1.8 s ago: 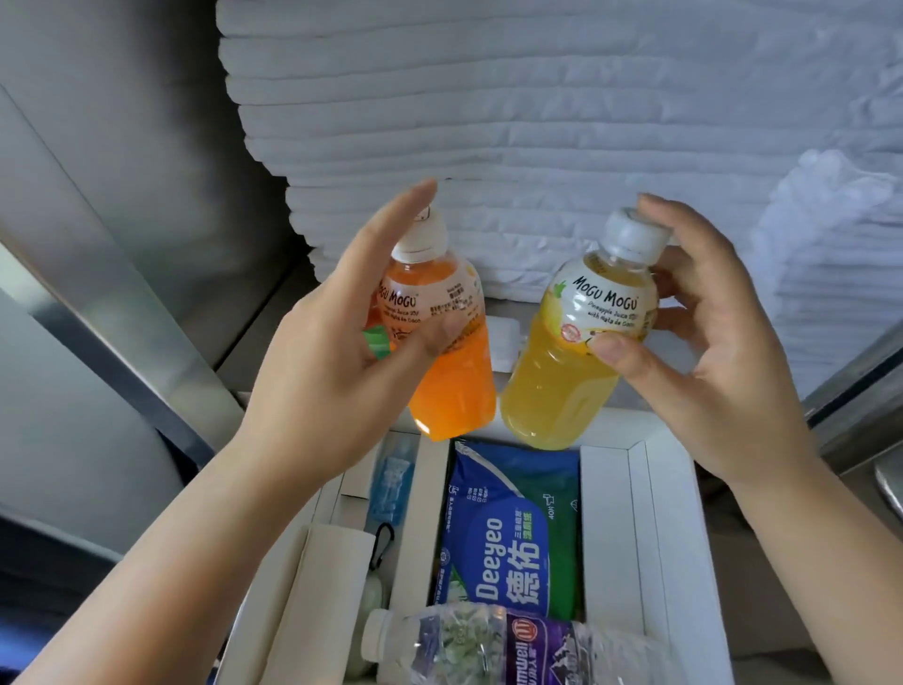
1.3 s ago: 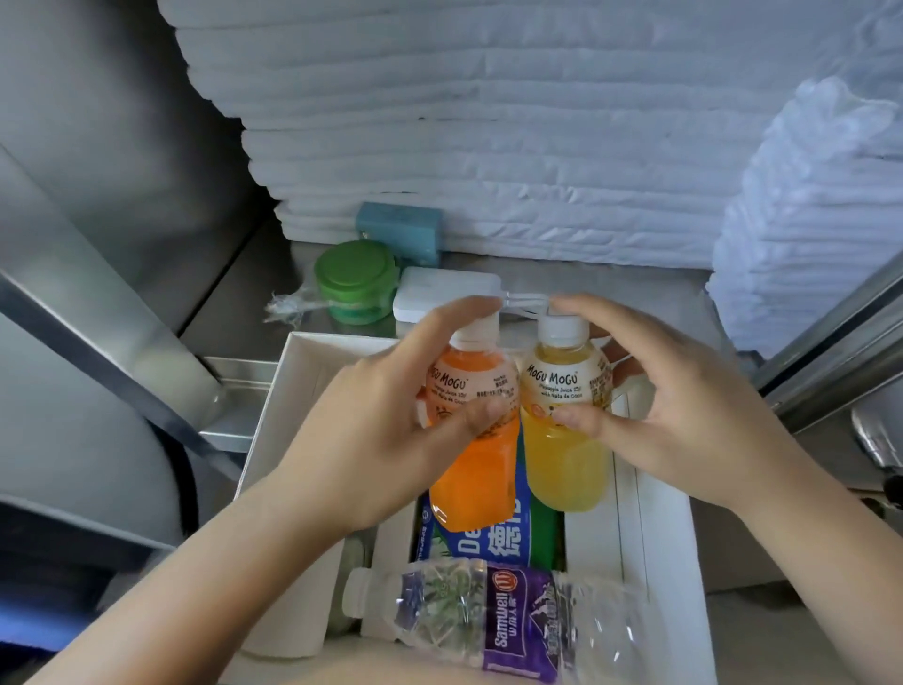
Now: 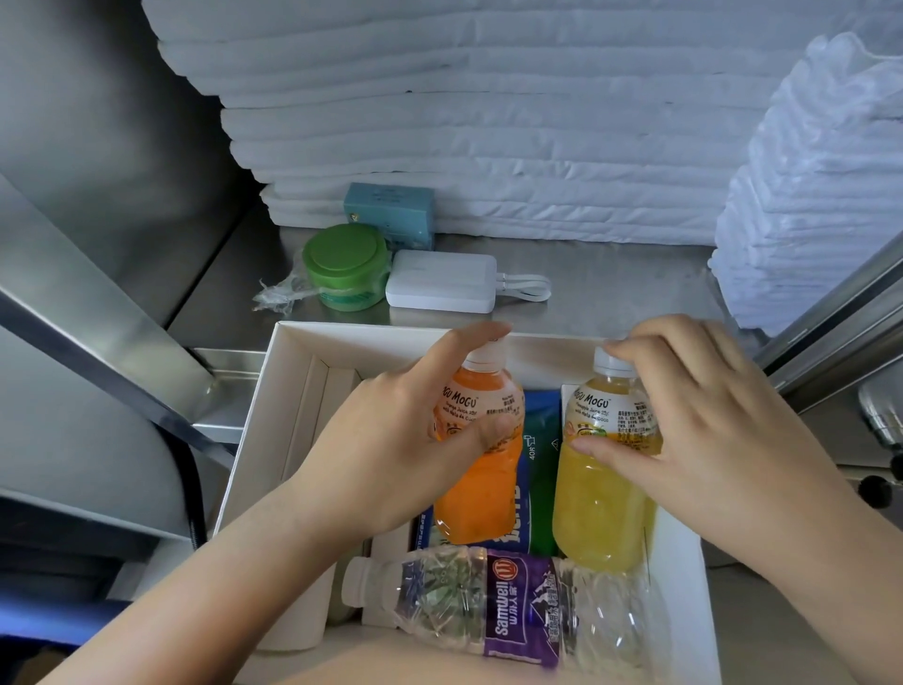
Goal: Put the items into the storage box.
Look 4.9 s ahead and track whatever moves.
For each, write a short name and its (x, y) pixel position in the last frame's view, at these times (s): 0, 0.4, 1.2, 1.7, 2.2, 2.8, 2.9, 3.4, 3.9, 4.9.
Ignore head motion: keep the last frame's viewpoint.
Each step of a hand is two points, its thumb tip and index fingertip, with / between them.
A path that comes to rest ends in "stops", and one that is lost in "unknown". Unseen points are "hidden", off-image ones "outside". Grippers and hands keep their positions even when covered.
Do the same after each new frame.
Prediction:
orange Mogu Mogu juice bottle: (477, 452) (478, 457) (542, 276) stops
yellow Mogu Mogu juice bottle: (607, 469) (608, 474) (629, 471) (626, 476) (615, 471) (617, 477) (616, 477) (611, 479) (604, 478) (590, 494)
left hand: (511, 422)/(512, 324) (517, 427)/(515, 331) (582, 262)/(576, 193) (585, 374)/(604, 326) (628, 504)/(593, 427) (644, 505)/(583, 436) (647, 511)/(574, 455) (628, 521)/(581, 382) (616, 523)/(570, 385) (480, 537)/(489, 436)
right hand: (581, 440)/(619, 361) (592, 434)/(614, 361) (593, 440)/(608, 362) (591, 440)/(609, 362) (593, 439)/(609, 359) (625, 440)/(613, 392) (626, 441)/(615, 393) (635, 464)/(607, 431) (602, 461)/(578, 438) (526, 241)/(518, 197)

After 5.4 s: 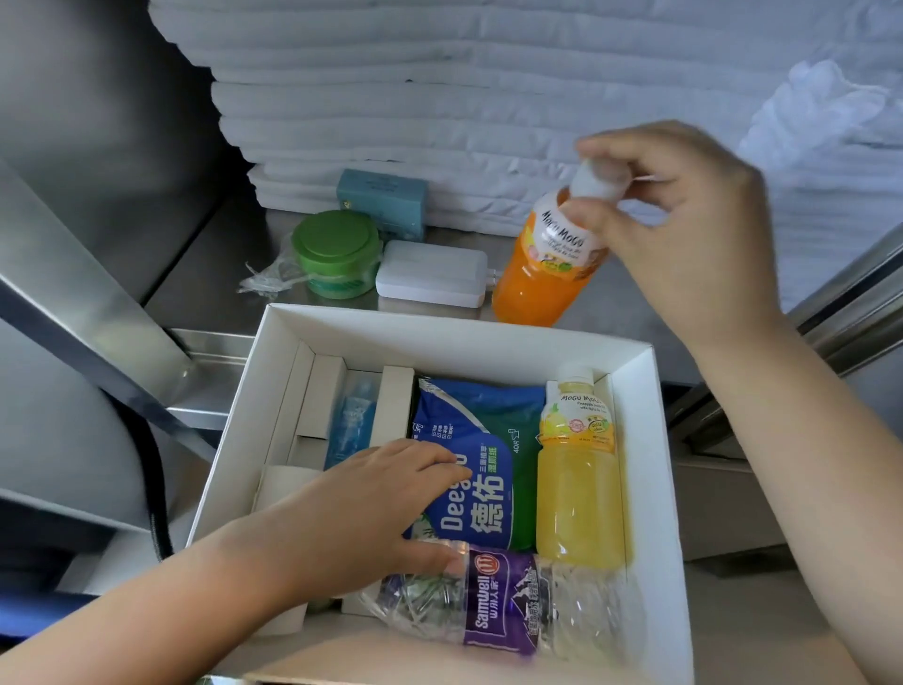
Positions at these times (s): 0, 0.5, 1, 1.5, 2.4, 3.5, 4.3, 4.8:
orange Mogu Mogu juice bottle: (556, 254) (588, 242) (536, 403) (508, 458) (502, 465) (501, 471) (499, 463) (499, 463)
left hand: (470, 558)/(487, 454) (470, 562)/(485, 452) (470, 558)/(489, 455) (492, 547)/(487, 470) (509, 536)/(497, 389) (509, 496)/(512, 383) (378, 259)/(359, 220) (376, 256)/(368, 242)
right hand: (567, 202)/(579, 146) (631, 191)/(671, 106) (542, 322)/(541, 243) (510, 379)/(498, 331) (517, 418)/(496, 385) (511, 437)/(488, 384) (394, 237)/(384, 187) (400, 252)/(390, 183)

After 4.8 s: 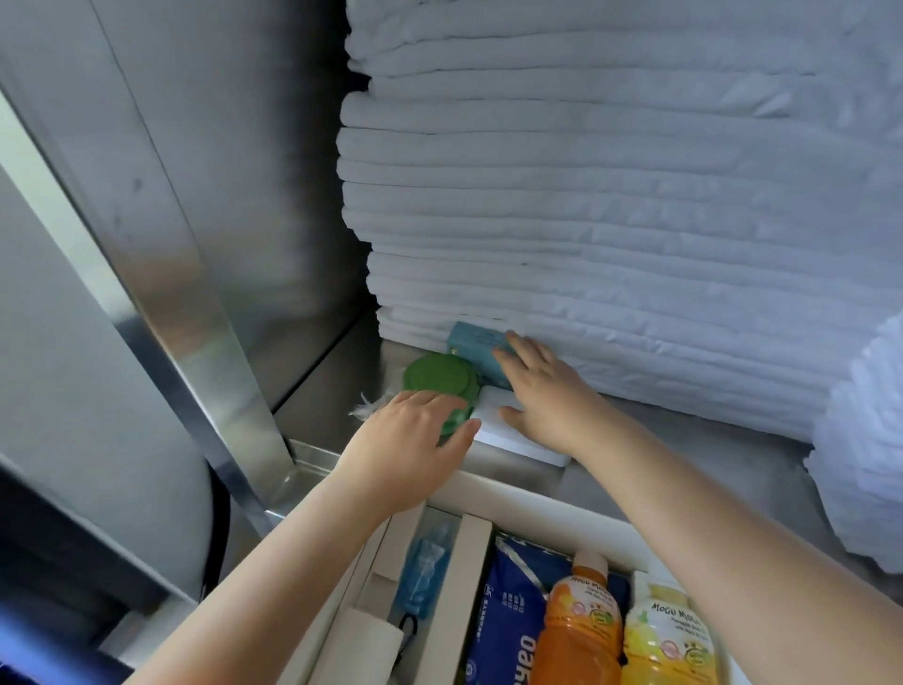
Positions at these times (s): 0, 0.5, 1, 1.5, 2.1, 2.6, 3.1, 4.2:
orange Mogu Mogu juice bottle: (580, 638) (580, 638) (580, 638) (580, 638) (580, 638) (580, 638) (580, 638) outside
white power bank with cable loop: (511, 428) (509, 428) (526, 441) (546, 431) (544, 457) (500, 544) (451, 596) (441, 570)
left hand: (476, 416)/(468, 394) (473, 407)/(459, 425) (473, 410)/(450, 436) (474, 403)/(466, 415) (466, 412)/(479, 370) (493, 601)/(502, 463) (415, 634)/(451, 525) (418, 556)/(457, 492)
right hand: (494, 403)/(494, 340) (505, 440)/(526, 381) (545, 488)/(540, 414) (560, 457)/(553, 384) (563, 505)/(567, 395) (526, 592)/(519, 467) (474, 658)/(472, 540) outside/(541, 670)

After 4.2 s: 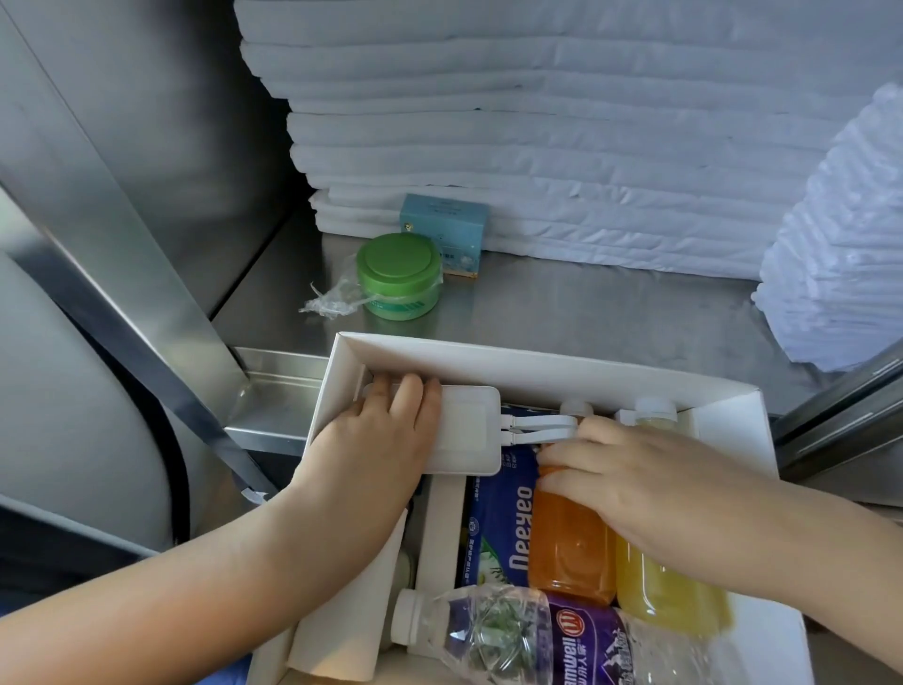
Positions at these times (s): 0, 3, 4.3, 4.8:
orange Mogu Mogu juice bottle: (569, 520) (584, 504) (573, 505) (567, 504)
left hand: (410, 429)/(441, 359) (403, 443)/(424, 369) (369, 446)/(386, 457) (412, 440)/(423, 393)
right hand: (589, 529)/(548, 504) (607, 528)/(544, 492) (579, 514)/(520, 488) (553, 554)/(503, 516)

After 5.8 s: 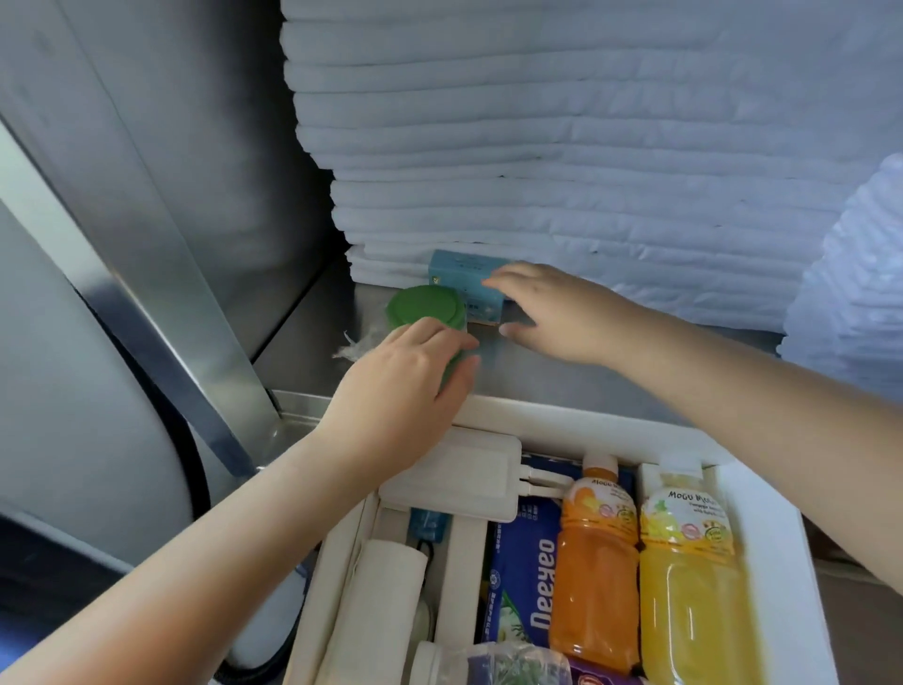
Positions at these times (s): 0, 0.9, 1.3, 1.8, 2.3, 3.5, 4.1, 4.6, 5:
green round jar in plastic wrap: (426, 314) (432, 325) (432, 324) (419, 318) (495, 363) (509, 582) (496, 579) (489, 589) (483, 590)
left hand: (470, 355)/(472, 343) (457, 340)/(432, 295) (458, 340)/(430, 287) (443, 334)/(413, 258) (526, 422)/(505, 291) (519, 667)/(538, 511) (498, 676)/(485, 510) (501, 671)/(465, 515) (540, 680)/(523, 534)
right hand: (497, 323)/(481, 274) (505, 316)/(486, 261) (503, 313)/(478, 262) (515, 299)/(481, 259) (504, 304)/(476, 267) stops

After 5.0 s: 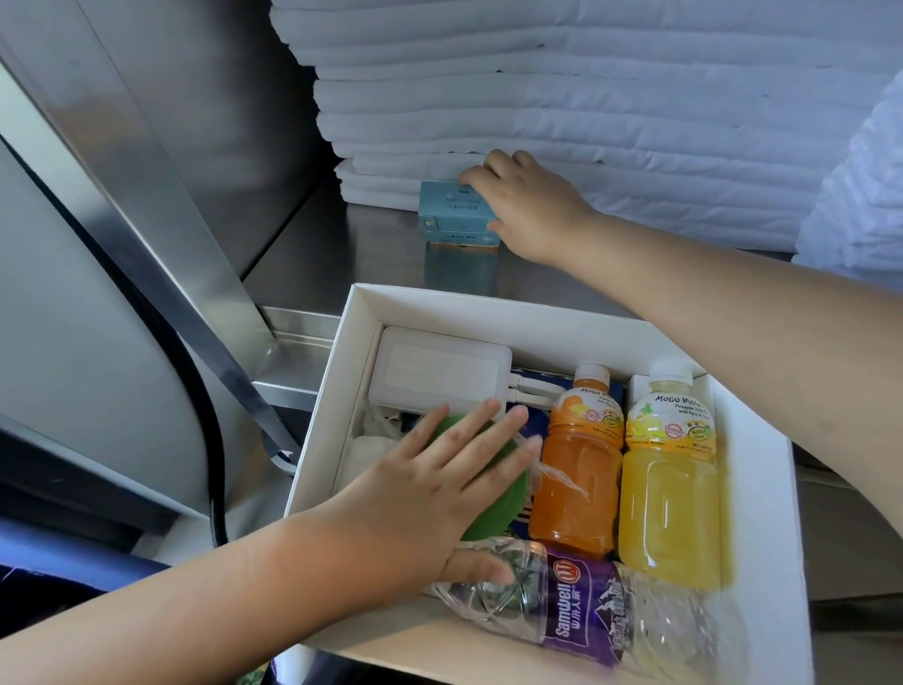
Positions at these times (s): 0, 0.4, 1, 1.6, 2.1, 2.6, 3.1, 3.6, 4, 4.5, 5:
small teal carton: (460, 213) (482, 218) (531, 182) (455, 373) (421, 369) (416, 370) (423, 361) (424, 363) (438, 355) stops
left hand: (518, 556)/(509, 437) (516, 552)/(534, 412) (463, 312)/(444, 175) (427, 410)/(410, 299) (392, 401)/(379, 328) (412, 419)/(395, 345) (416, 392)/(392, 350) (413, 416)/(411, 329) (447, 395)/(425, 289) (456, 359)/(433, 261) (470, 385)/(434, 255)
right hand: (499, 216)/(472, 174) (516, 211)/(494, 173) (591, 167)/(582, 114) (512, 361)/(485, 313) (487, 437)/(469, 359) (457, 426)/(446, 356) (472, 434)/(476, 377) (469, 424)/(452, 338) (640, 360)/(615, 327) (640, 360)/(606, 326) (698, 527)/(662, 453)

